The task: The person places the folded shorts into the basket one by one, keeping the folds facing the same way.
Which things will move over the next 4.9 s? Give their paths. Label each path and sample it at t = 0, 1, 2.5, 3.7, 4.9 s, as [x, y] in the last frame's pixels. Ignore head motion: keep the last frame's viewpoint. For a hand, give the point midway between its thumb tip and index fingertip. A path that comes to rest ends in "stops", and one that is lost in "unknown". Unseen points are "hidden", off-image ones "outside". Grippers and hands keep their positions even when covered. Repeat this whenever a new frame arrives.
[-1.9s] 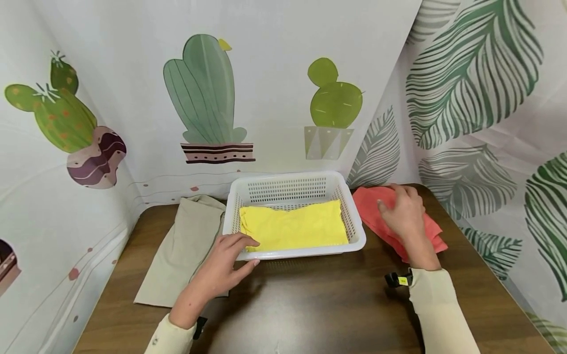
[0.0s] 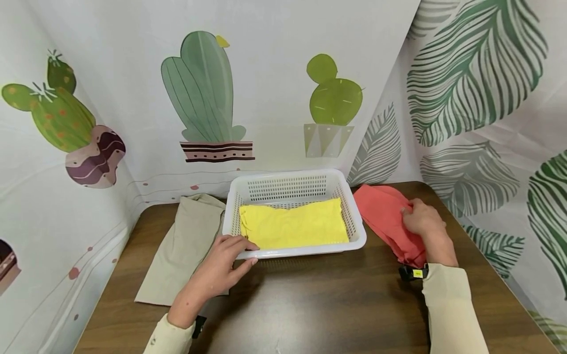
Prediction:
folded coral red shorts: [397, 224] [396, 226] [402, 238] [404, 248] [409, 265]
right hand: [412, 207] [413, 215] [414, 225] [414, 233] [410, 247]

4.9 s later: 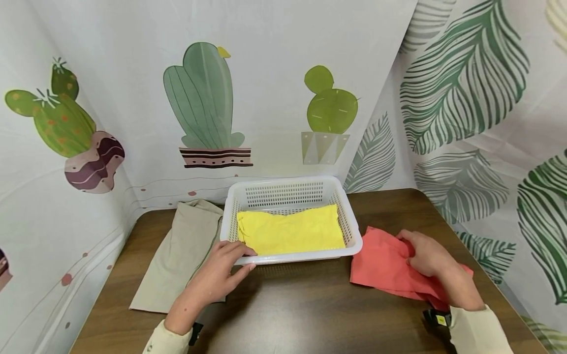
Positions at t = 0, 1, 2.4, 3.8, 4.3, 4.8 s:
folded coral red shorts: [404, 269] [401, 287] [377, 300] [359, 303] [349, 304] [342, 305]
right hand: [405, 252] [401, 267] [371, 278] [353, 280] [343, 280] [337, 281]

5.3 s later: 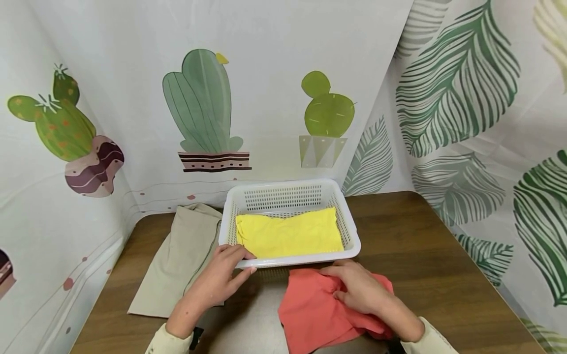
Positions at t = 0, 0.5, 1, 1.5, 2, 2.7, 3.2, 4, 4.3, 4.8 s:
folded coral red shorts: [333, 309] [326, 310] [318, 311] [308, 311] [302, 312] [300, 313] [300, 312] [302, 311] stops
right hand: [328, 284] [322, 285] [313, 287] [304, 287] [297, 287] [296, 288] [298, 288] [304, 284] [308, 283] [315, 281]

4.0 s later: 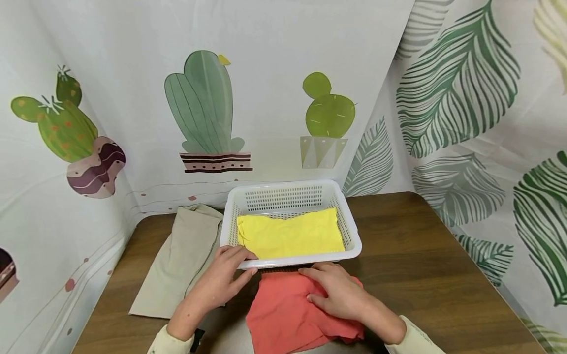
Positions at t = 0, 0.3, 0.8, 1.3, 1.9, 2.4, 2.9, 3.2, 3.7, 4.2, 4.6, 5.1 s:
left hand: [258, 267] [258, 268] [257, 267] [252, 266] [252, 279] [251, 294] [250, 304] [251, 307] [256, 304] [269, 304] [275, 306] [274, 309]
right hand: [305, 285] [310, 284] [316, 281] [323, 281] [329, 281] [335, 280] [340, 281] [342, 283] [345, 284] [345, 288] [343, 289] [340, 291]

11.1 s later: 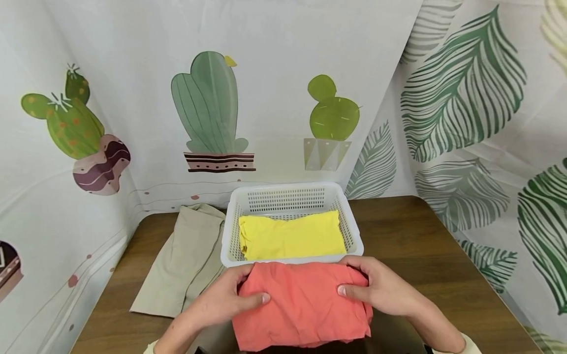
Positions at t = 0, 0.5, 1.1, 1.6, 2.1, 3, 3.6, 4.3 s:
folded coral red shorts: [303, 304] [302, 298] [300, 289] [299, 280] [298, 272] [296, 255] [294, 246] [294, 235]
left hand: [273, 291] [272, 285] [269, 277] [268, 268] [267, 261] [264, 247] [264, 238] [263, 227]
right hand: [338, 286] [338, 280] [337, 272] [336, 263] [334, 255] [331, 239] [329, 230] [328, 221]

